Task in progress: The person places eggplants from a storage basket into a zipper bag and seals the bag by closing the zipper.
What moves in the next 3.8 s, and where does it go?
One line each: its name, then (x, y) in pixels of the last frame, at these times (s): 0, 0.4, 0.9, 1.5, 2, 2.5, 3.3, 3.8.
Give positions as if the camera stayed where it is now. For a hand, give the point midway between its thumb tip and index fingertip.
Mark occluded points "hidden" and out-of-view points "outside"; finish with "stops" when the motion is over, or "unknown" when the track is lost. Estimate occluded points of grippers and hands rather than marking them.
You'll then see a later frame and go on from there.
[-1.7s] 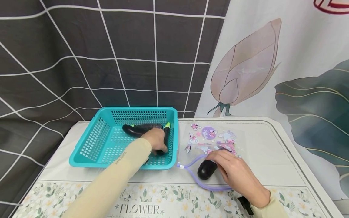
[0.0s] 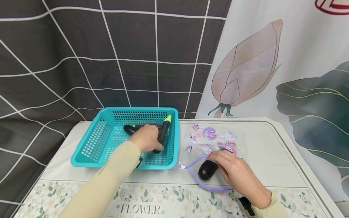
dark eggplant with bright green stem: (162, 133) (162, 133) (163, 134) (165, 139) (167, 143) (168, 150) (172, 162) (176, 172)
left hand: (162, 146) (161, 150) (160, 154) (161, 158) (161, 164) (162, 170) (164, 179) (166, 189)

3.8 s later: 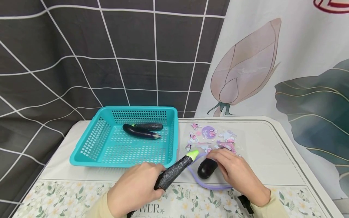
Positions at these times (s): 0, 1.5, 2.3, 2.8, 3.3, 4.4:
dark eggplant with bright green stem: (175, 171) (188, 184) (195, 186) (197, 185) (200, 183) (206, 181)
left hand: (165, 187) (176, 201) (181, 204) (185, 203) (188, 200) (198, 195)

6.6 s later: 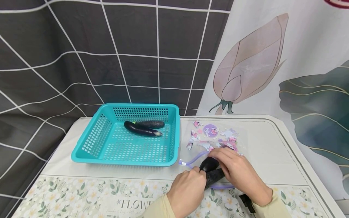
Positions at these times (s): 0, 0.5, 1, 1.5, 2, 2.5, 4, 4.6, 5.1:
dark eggplant with bright green stem: (214, 176) (215, 173) (217, 171) (218, 170) (219, 168) (220, 167) (223, 164) (225, 163) (226, 162)
left hand: (204, 184) (206, 184) (208, 182) (210, 181) (212, 180) (213, 179) (218, 179) (220, 178) (221, 177)

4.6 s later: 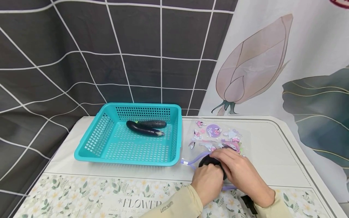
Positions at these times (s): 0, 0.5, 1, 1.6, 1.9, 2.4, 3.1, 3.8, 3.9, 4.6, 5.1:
left hand: (222, 178) (223, 178) (222, 179) (220, 179) (219, 179) (218, 179) (215, 176) (206, 170) (205, 168) (196, 154) (191, 150)

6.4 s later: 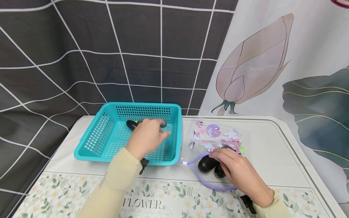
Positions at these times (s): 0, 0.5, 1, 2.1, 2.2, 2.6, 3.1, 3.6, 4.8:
left hand: (169, 129) (163, 126) (159, 122) (158, 123) (158, 125) (162, 129) (161, 132) (161, 134) (158, 138)

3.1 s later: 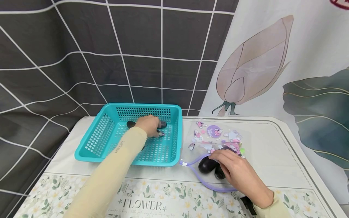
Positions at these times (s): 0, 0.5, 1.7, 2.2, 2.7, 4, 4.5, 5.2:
glossy curved eggplant with pale tip: (145, 131) (144, 131) (142, 135) (140, 138) (139, 140) (141, 136) (140, 133) (139, 129)
left hand: (161, 132) (162, 135) (158, 139) (157, 138) (156, 137) (160, 133) (159, 126) (159, 123)

